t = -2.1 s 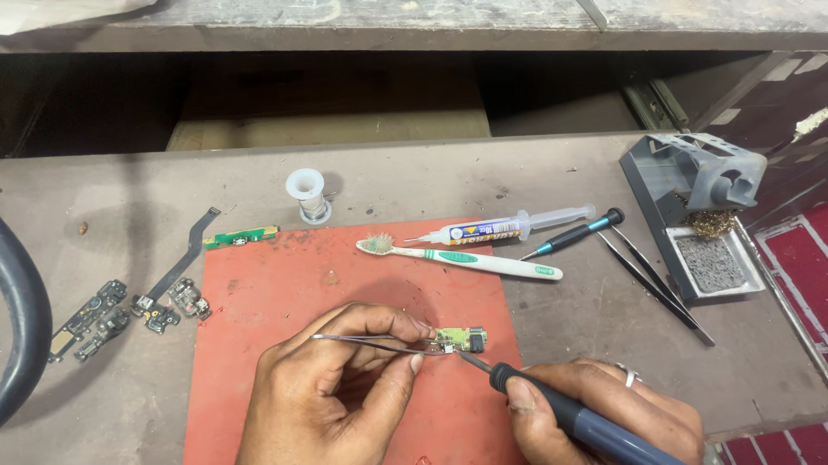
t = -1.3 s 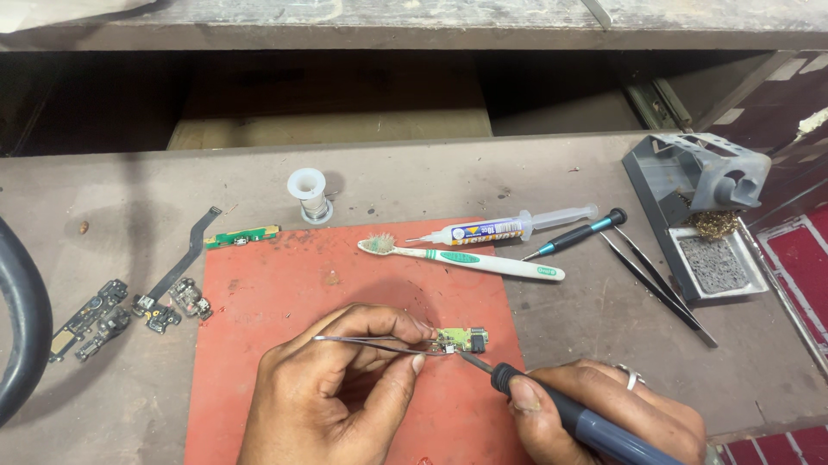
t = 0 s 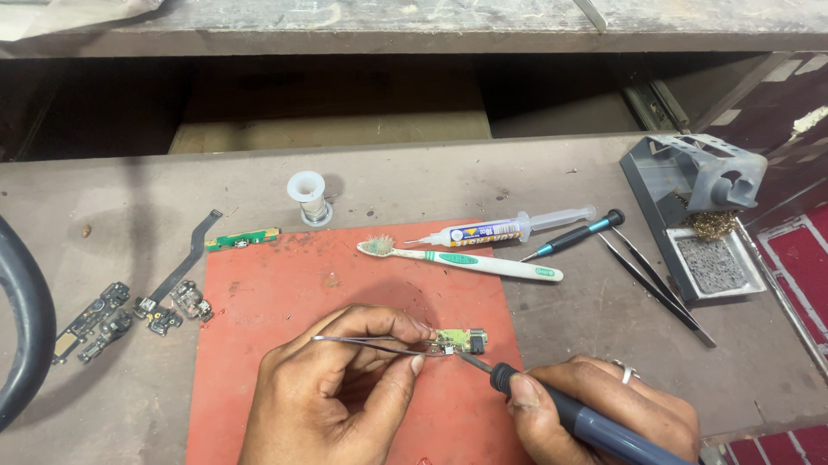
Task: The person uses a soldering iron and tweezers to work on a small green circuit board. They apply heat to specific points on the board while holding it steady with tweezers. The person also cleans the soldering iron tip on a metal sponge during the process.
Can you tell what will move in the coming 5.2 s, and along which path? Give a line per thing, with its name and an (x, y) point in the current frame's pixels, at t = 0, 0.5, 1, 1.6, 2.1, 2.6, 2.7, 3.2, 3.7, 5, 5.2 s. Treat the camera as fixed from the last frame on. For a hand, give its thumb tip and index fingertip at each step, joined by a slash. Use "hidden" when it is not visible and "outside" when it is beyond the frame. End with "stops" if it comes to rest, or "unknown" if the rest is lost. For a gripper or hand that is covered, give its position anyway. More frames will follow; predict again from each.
blue-grey soldering iron: (585, 422) (589, 418) (586, 415) (583, 408) (606, 406) (640, 327) (641, 325) (635, 299) stops
left hand: (403, 363)/(415, 354) (400, 351)/(407, 332) (406, 349)/(410, 330) (411, 352)/(412, 339) (408, 353)/(413, 337) (404, 350)/(409, 331) (406, 351)/(410, 333) (406, 350)/(410, 329) (405, 351)/(409, 331) (403, 351)/(410, 335) (404, 354)/(408, 338)
right hand: (517, 378)/(527, 385) (522, 376)/(529, 377) (519, 379)/(526, 374) (519, 372)/(526, 362) (539, 384)/(542, 346) (535, 336)/(528, 306) (535, 336)/(528, 301) (529, 328)/(520, 314) stops

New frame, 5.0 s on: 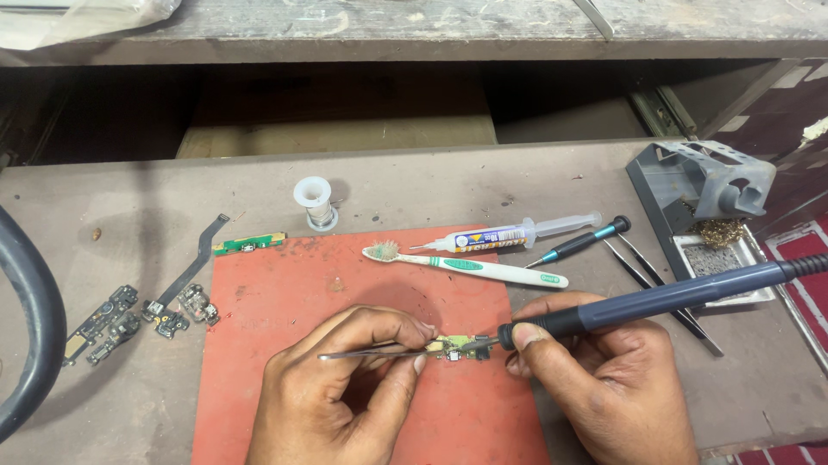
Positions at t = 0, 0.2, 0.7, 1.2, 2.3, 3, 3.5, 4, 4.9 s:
metal tweezers: (383, 353) (380, 357) (378, 366) (378, 365) (377, 364) (378, 363) (379, 364) (380, 363) (382, 380)
left hand: (407, 358)/(415, 342) (409, 361)/(413, 345) (407, 367)/(411, 351) (407, 366)/(411, 352) (408, 365)/(412, 349) (407, 366)/(411, 349) (409, 366)/(411, 349) (405, 364)/(412, 348) (408, 371)/(410, 363)

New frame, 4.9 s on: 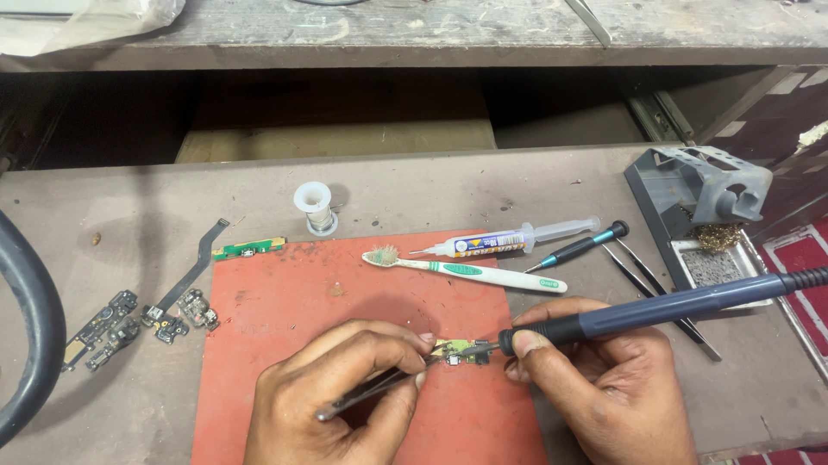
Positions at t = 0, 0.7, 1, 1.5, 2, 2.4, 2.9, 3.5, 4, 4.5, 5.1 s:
metal tweezers: (380, 385) (382, 403) (381, 401) (380, 395) stops
left hand: (407, 376)/(408, 368) (407, 388)/(406, 383) (406, 388)/(404, 383) stops

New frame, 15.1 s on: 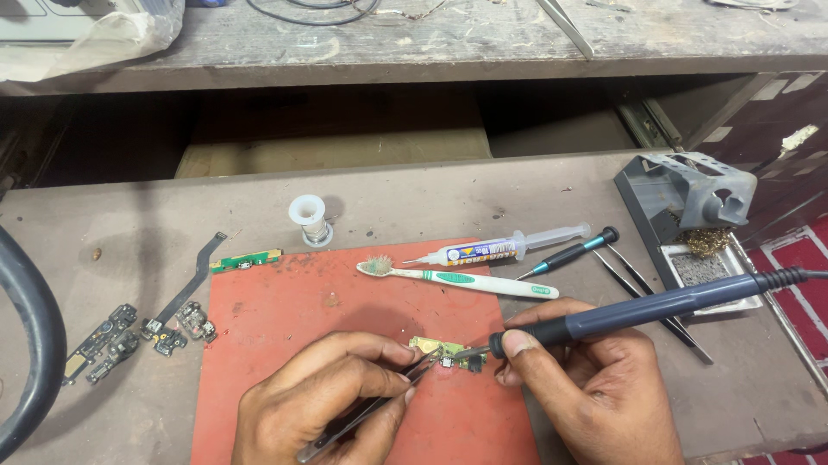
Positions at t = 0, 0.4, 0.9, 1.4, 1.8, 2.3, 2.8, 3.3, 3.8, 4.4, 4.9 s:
blue-grey soldering iron: (621, 314) (621, 314) (622, 315) (623, 318) (625, 321) (623, 321) (629, 333) stops
metal tweezers: (370, 406) (372, 406) (390, 416) (377, 408) (376, 406) (377, 405) (376, 405) (378, 403) (377, 403) (368, 391) (370, 405)

